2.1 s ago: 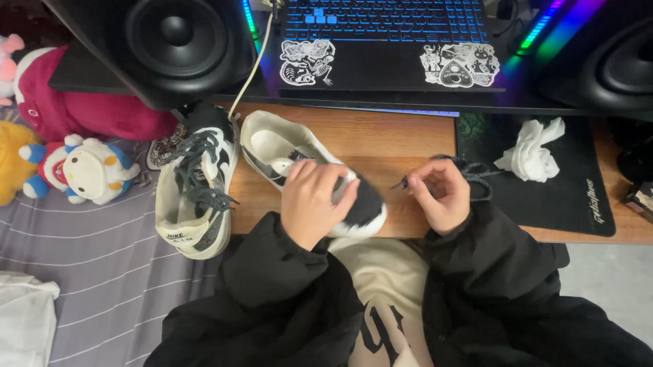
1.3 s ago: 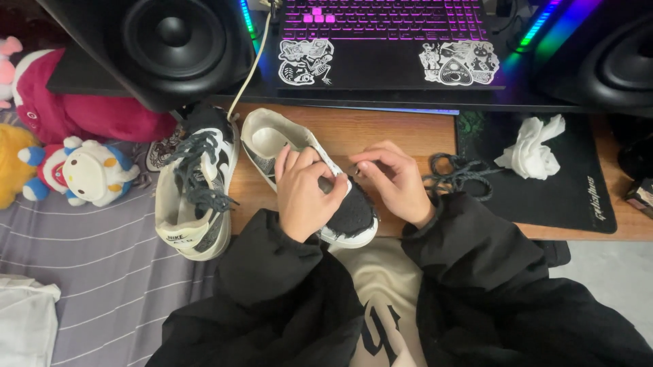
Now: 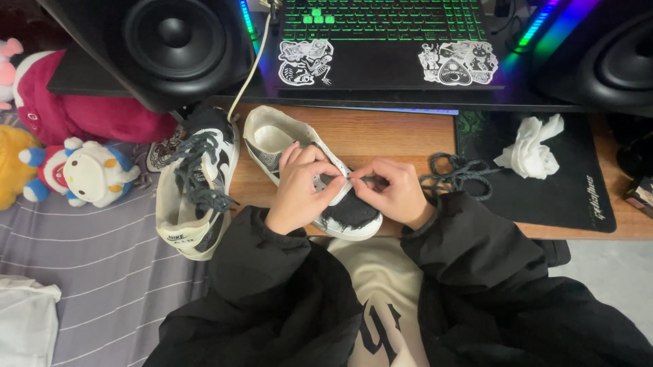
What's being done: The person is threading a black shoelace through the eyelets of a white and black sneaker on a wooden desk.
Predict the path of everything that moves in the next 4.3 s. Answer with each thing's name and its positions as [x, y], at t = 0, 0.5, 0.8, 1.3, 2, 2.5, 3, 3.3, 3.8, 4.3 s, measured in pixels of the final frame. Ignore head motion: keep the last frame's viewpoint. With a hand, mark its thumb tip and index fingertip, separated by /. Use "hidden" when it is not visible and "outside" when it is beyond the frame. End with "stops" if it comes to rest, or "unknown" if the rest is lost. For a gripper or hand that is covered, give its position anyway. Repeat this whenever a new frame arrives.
left hand: [344, 181]/[338, 181] [351, 185]/[342, 183] [351, 182]/[340, 182] [347, 180]/[340, 181] [340, 178]/[340, 180] [336, 180]/[337, 179] [339, 179]/[337, 177] [342, 179]/[338, 179] [336, 174]/[334, 179] [328, 169]/[328, 170]
right hand: [352, 180]/[352, 178] [355, 175]/[356, 174] [354, 179]/[358, 179] [349, 176]/[351, 177] [357, 176]/[358, 166] [352, 177]/[353, 171] [347, 176]/[354, 167] [345, 173]/[353, 171] [502, 180]/[497, 167] [577, 160]/[571, 148]

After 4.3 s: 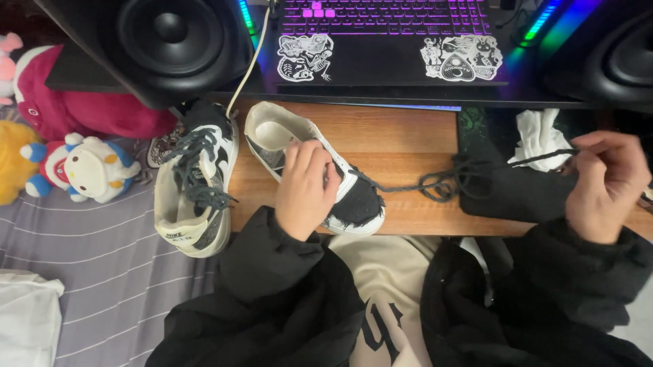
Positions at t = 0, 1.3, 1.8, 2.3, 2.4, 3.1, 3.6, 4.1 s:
white and black sneaker being laced: [313, 168] [320, 180] stops
black shoelace: [459, 177] [445, 179] [446, 178] [444, 179] [445, 179] [446, 179] [451, 177] [451, 176]
left hand: [328, 164]/[328, 166] [357, 190]/[345, 192] [344, 190]/[342, 193] [346, 199]/[343, 190] [347, 200]/[340, 190] [351, 197]/[347, 178] [350, 169]/[337, 190] [353, 182]/[336, 197]
right hand: [584, 156]/[578, 145] [369, 183]/[363, 180] [367, 188]/[367, 183] [359, 198]/[356, 203] [360, 198]/[355, 202] [358, 194]/[358, 174] [360, 191]/[360, 176] [363, 192]/[361, 177]

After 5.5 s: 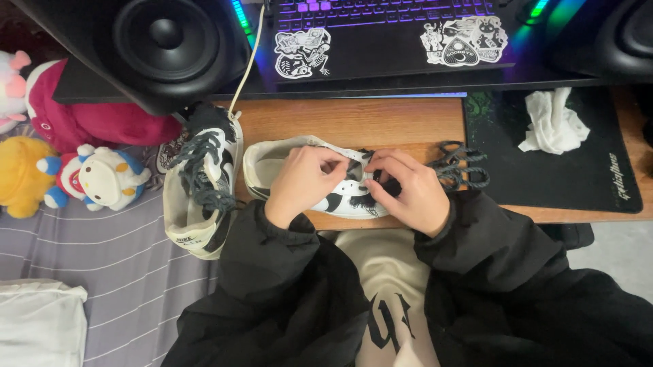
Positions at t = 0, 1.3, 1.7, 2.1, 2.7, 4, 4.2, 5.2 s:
left hand: [348, 167]/[349, 166] [345, 180]/[343, 174] [346, 177]/[343, 173] [346, 174]/[344, 169] [349, 172]/[350, 163] [349, 163]/[353, 160] [344, 164]/[333, 154] [333, 167]/[309, 169]
right hand: [369, 181]/[368, 171] [366, 180]/[367, 174] [366, 180]/[367, 169] [369, 178]/[367, 169] [367, 181]/[366, 171] [357, 168]/[356, 170] [343, 189]/[345, 149] [350, 213]/[357, 161]

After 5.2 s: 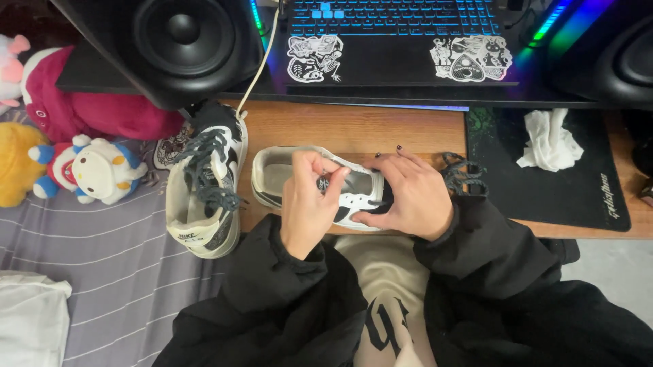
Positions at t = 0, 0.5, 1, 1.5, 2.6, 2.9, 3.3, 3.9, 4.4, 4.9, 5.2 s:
black shoelace: [459, 176] [457, 176] [453, 179] [455, 179] [452, 181] [340, 171] [339, 173] [406, 173] [422, 170] stops
left hand: [343, 170]/[320, 171] [357, 174]/[321, 185] [374, 182]/[348, 163] [365, 179]/[362, 177] [341, 163]/[333, 179] [290, 145]/[291, 164] [264, 130]/[270, 153] [270, 136]/[269, 151] [292, 159]/[291, 174] [332, 175]/[332, 150] [357, 191]/[356, 184]
right hand: [355, 217]/[365, 166] [344, 205]/[348, 160] [355, 185]/[361, 182] [360, 181]/[364, 184] [345, 220]/[356, 174] [348, 220]/[357, 171] [422, 231]/[421, 188] [447, 159]/[441, 143] [321, 203]/[318, 165] [352, 184]/[340, 195] [367, 172]/[358, 184]

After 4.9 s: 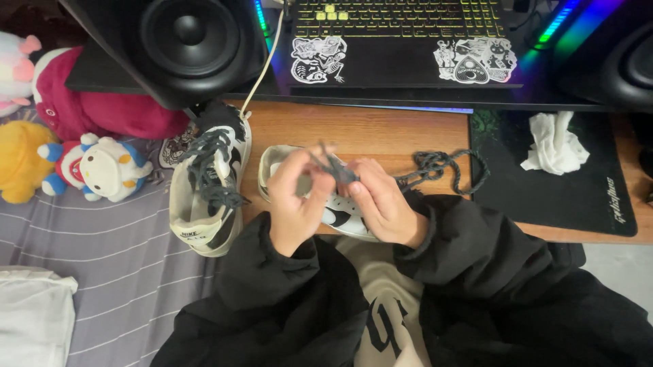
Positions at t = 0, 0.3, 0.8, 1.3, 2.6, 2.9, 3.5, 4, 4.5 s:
white and black sneaker being laced: [340, 194] [340, 194] [340, 194] [340, 194] [345, 198] [350, 198] [359, 198] stops
black shoelace: [423, 173] [427, 170] [425, 171] [393, 176] [347, 179] [318, 167] [323, 165] [341, 174] [374, 173]
left hand: [334, 175]/[335, 151] [360, 191]/[359, 185] [355, 179]/[356, 182] [359, 173]/[355, 192] [312, 152]/[324, 154] [244, 139]/[260, 137] [259, 132]/[277, 133] [294, 152]/[311, 146] [378, 194]/[378, 168]
right hand: [355, 185]/[343, 195] [370, 173]/[361, 185] [351, 191]/[349, 156] [454, 174]/[448, 159] [356, 231]/[371, 170] [360, 232]/[374, 173] [365, 225]/[374, 156] [357, 192]/[361, 194] [377, 180]/[378, 176]

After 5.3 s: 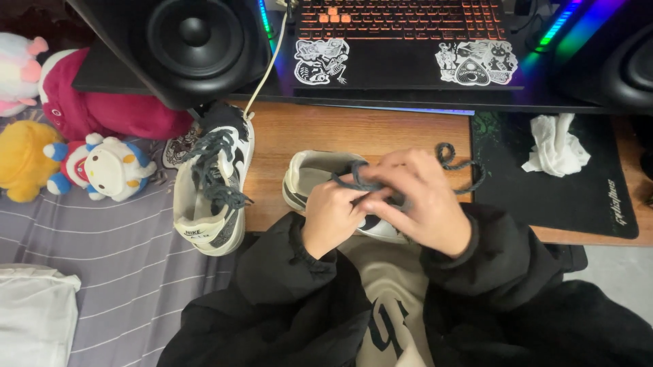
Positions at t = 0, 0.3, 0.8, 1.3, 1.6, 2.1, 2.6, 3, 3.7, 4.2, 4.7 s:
white and black sneaker being laced: [362, 198] [361, 197] [360, 199] [359, 197] [374, 197] [377, 196] [377, 197] [375, 196] [373, 199] [383, 201] [382, 200]
black shoelace: [364, 179] [359, 177] [337, 168] [293, 158] [310, 152] [321, 156] [284, 171] [283, 171] [312, 164] [337, 178] [288, 173]
left hand: [383, 193]/[378, 196] [374, 188]/[377, 190] [315, 152]/[319, 164] [225, 130]/[246, 135] [260, 120]/[274, 132] [294, 140]/[281, 172] [367, 173]/[365, 166] [364, 176]/[348, 176] [275, 139]/[265, 168] [323, 153]/[323, 150] [357, 175]/[356, 173]
right hand: [360, 205]/[364, 174] [375, 230]/[387, 169] [376, 228]/[386, 175] [376, 226]/[386, 174] [393, 223]/[407, 173] [399, 207]/[406, 170] [398, 208]/[406, 170] [399, 218]/[406, 174] [400, 218]/[407, 176] [424, 206]/[413, 171] [426, 193]/[415, 191]

